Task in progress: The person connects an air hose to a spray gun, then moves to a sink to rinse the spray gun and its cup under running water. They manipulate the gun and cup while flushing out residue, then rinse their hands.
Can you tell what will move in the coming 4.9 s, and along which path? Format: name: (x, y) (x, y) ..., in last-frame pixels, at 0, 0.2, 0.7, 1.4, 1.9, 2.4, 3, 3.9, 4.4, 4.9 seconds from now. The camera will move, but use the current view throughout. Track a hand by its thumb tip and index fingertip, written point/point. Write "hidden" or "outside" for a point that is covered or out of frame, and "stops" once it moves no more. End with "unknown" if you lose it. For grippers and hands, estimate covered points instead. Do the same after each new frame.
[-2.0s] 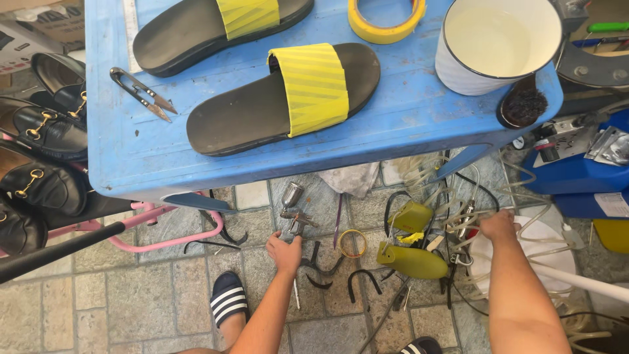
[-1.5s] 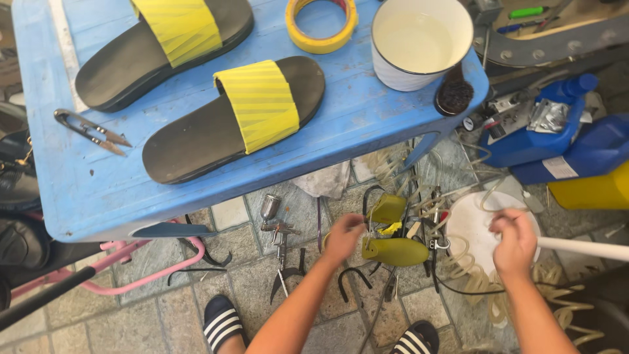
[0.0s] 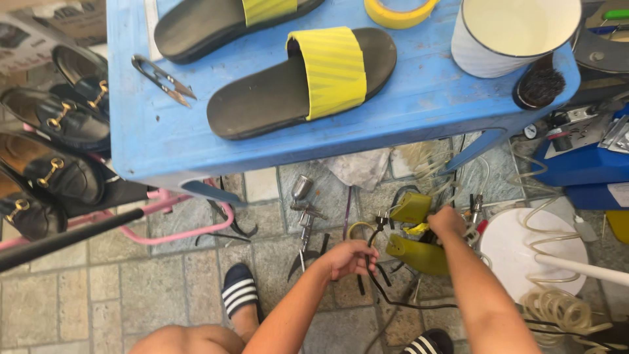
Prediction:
translucent coiled air hose: (555, 305) (555, 305) (555, 305) (473, 238) (463, 240) (457, 227) (459, 219) (468, 212) (553, 316) (553, 316)
black power plug with cord: (379, 224) (367, 214) (439, 238) (458, 273) (391, 211) (246, 232) (296, 217) (366, 209) (438, 210) (453, 208)
grey power strip: hidden hidden hidden hidden hidden hidden hidden hidden (474, 197) (461, 236)
white charger with cable: hidden hidden hidden hidden hidden hidden hidden hidden (481, 181) (461, 217)
olive green shoe last: (418, 255) (421, 266) (429, 270) stops
left hand: (368, 250)/(371, 255) (382, 238)/(394, 239) (459, 258)/(465, 248) (462, 296)/(475, 274) (392, 237)/(378, 228) (288, 216)/(273, 210) (308, 226)/(320, 222) (368, 238)/(371, 233) (434, 222)/(432, 225) (473, 233)/(452, 222)
right hand: (431, 220)/(439, 214) (453, 252)/(452, 241) (480, 323)/(465, 293) (464, 186)/(462, 189) (463, 199)/(471, 185) (448, 194)/(460, 182) (462, 171)/(464, 149) (503, 151)/(497, 152) (495, 226)/(489, 222) (469, 259)/(463, 258)

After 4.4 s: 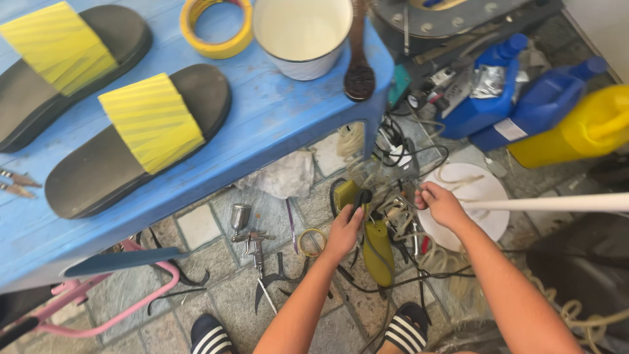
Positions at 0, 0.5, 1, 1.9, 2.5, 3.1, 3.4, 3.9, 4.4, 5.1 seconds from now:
metal air blow gun with red lever: (417, 241) hidden hidden hidden hidden hidden hidden hidden hidden (421, 260)
translucent coiled air hose: (432, 251) (432, 251) (432, 251) (432, 251) (432, 251) (432, 251) (432, 251) (432, 251) (432, 251) (482, 259)
black power plug with cord: (363, 198) (378, 190) (375, 184) (352, 158) (383, 202) (379, 201) (374, 196) (374, 196) hidden hidden
grey power strip: (398, 172) (398, 212) (418, 200) (425, 213) (411, 199) (407, 196) (404, 192) (400, 191) (399, 159) (399, 159)
white charger with cable: (398, 155) (391, 195) (395, 204) (382, 182) (365, 178) stops
left hand: (362, 211)/(363, 213) (401, 208)/(383, 203) (401, 202)/(385, 200) (383, 174)/(363, 178) (374, 199)/(373, 209) (372, 200)/(366, 205) (395, 227)/(365, 193) (392, 221)/(365, 198) (410, 194)/(383, 166) (373, 245)/(376, 207)
right hand: (423, 192)/(418, 190) (407, 232)/(403, 233) (413, 202)/(409, 200) (425, 211)/(416, 209) (412, 202)/(405, 199) (401, 201)/(400, 196) (395, 200)/(396, 192) (388, 199)/(390, 197) (421, 221)/(417, 221) (416, 277)/(414, 264)

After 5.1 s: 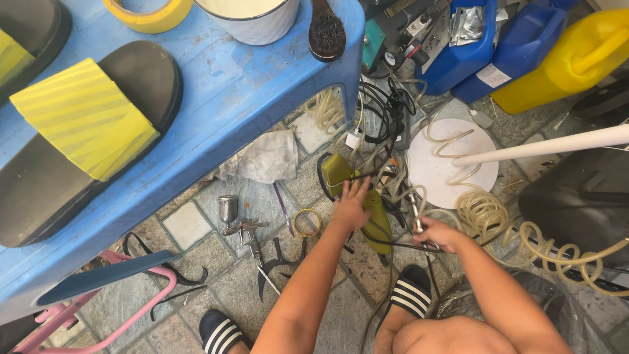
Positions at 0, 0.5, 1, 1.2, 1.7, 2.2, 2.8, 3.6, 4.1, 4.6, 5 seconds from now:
metal air blow gun with red lever: (419, 222) (463, 237) (414, 174) (441, 148) (475, 147) (429, 143) (443, 142) (423, 182) (485, 241) outside hidden
translucent coiled air hose: (479, 211) (495, 217) (462, 176) (457, 164) (469, 162) (450, 168) (458, 167) (456, 188) (460, 208) outside hidden
left hand: (369, 215)/(368, 177) (358, 179)/(325, 155) (398, 239)/(402, 197) (395, 262)/(400, 253) (363, 235)/(368, 220) (423, 212)/(424, 182) (416, 194)/(418, 210) (394, 211)/(398, 197) (368, 225)/(360, 213) (432, 289)/(433, 258) outside
right hand: (415, 239)/(412, 227) (442, 241)/(448, 232) (409, 186)/(409, 173) (427, 156)/(434, 143) (462, 152)/(477, 131) (420, 154)/(443, 120) (436, 153)/(463, 133) (426, 187)/(430, 173) (488, 235)/(484, 244) outside unknown

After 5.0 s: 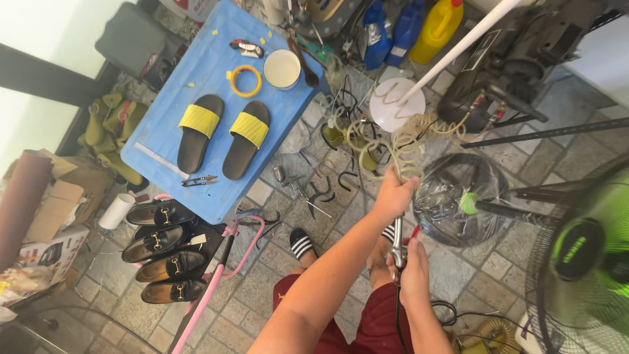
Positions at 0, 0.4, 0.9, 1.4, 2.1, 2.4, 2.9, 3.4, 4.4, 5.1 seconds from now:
metal air blow gun with red lever: (399, 252) (443, 272) (381, 294) (395, 282) (432, 161) (424, 150) (379, 135) (399, 117) (352, 139) (422, 120)
translucent coiled air hose: (398, 152) (407, 147) (362, 131) (368, 130) (392, 105) (386, 100) (360, 125) (367, 127) (350, 123) (351, 123)
left hand: (418, 179)/(391, 165) (441, 206)/(415, 174) (365, 212)/(369, 215) (392, 211)/(398, 211) (347, 110)/(329, 97) (363, 118)/(359, 118) (391, 158)/(390, 141) (363, 158)/(375, 149) (345, 147)/(347, 146) (331, 119)/(318, 111)
right hand: (419, 240)/(399, 245) (445, 269)/(445, 266) (381, 294)/(362, 294) (377, 287)/(411, 260) (422, 163)/(441, 142) (416, 150)/(434, 132) (401, 130)/(382, 129) (397, 119)/(406, 108) (420, 123)/(420, 118) (411, 118)/(414, 120)

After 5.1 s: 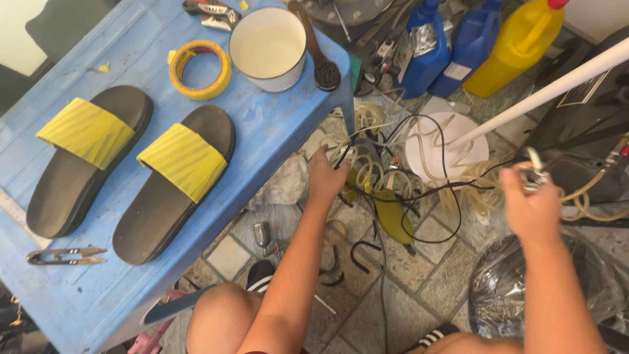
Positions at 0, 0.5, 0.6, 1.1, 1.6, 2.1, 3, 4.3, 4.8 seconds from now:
metal air blow gun with red lever: (532, 178) (532, 188) (488, 196) (433, 191) (387, 210) (352, 228) (303, 234) (315, 223) (315, 223)
translucent coiled air hose: (378, 172) (397, 186) (396, 202) (385, 190) (374, 181) (385, 186) (377, 173) stops
white charger with cable: hidden (338, 148) (338, 148) (338, 148) (338, 148) (338, 148) (338, 148) (452, 227) (345, 260)
left hand: (349, 161)/(329, 146) (369, 181)/(366, 166) (378, 189)/(374, 174) (342, 163)/(348, 162) (407, 205)/(411, 190) (381, 243)/(371, 234) (307, 233)/(307, 227) (421, 225)/(435, 167) (365, 206)/(393, 246)
right hand: (506, 172)/(509, 176) (505, 201)/(509, 202) (472, 197)/(474, 198) (443, 213)/(454, 190) (418, 219)/(410, 203) (434, 198)/(435, 210) (423, 183)/(432, 177) (507, 209)/(517, 225) (437, 186)/(439, 193)

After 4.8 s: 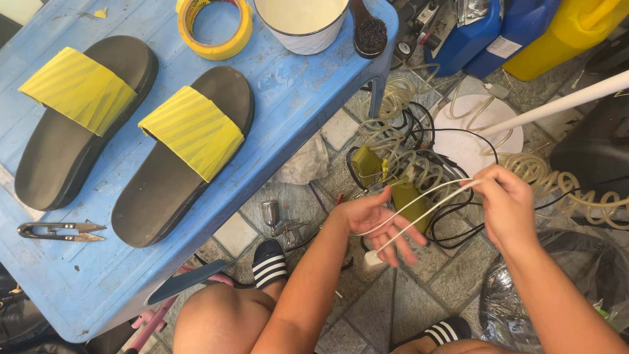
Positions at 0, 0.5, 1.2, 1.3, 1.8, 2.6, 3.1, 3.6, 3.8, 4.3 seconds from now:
metal air blow gun with red lever: (336, 208) (331, 215) (379, 206) (413, 183) (553, 200) (453, 189) (512, 126) (430, 67) (402, 61) hidden
translucent coiled air hose: (408, 157) (408, 157) (405, 160) (407, 154) (412, 167) (398, 143) (404, 149) (409, 155) (402, 153) (398, 153)
white charger with cable: (374, 260) hidden hidden hidden (267, 184) stops
left hand: (391, 195)/(418, 241) (279, 161)/(271, 159) (316, 172)/(312, 169) (339, 173)/(336, 170) (376, 169)/(382, 156) (418, 218)/(427, 218) (375, 133)/(361, 106) (350, 79)/(343, 71) (355, 82)/(350, 74) (333, 87)/(330, 81)
right hand: (475, 179)/(477, 187) (351, 235)/(334, 211) (375, 213)/(365, 201) (408, 182)/(402, 177) (599, 192)/(569, 195) (441, 176)/(431, 167) (488, 125)/(497, 118) (434, 87)/(425, 82) (409, 66)/(396, 62) (387, 63)/(386, 47)

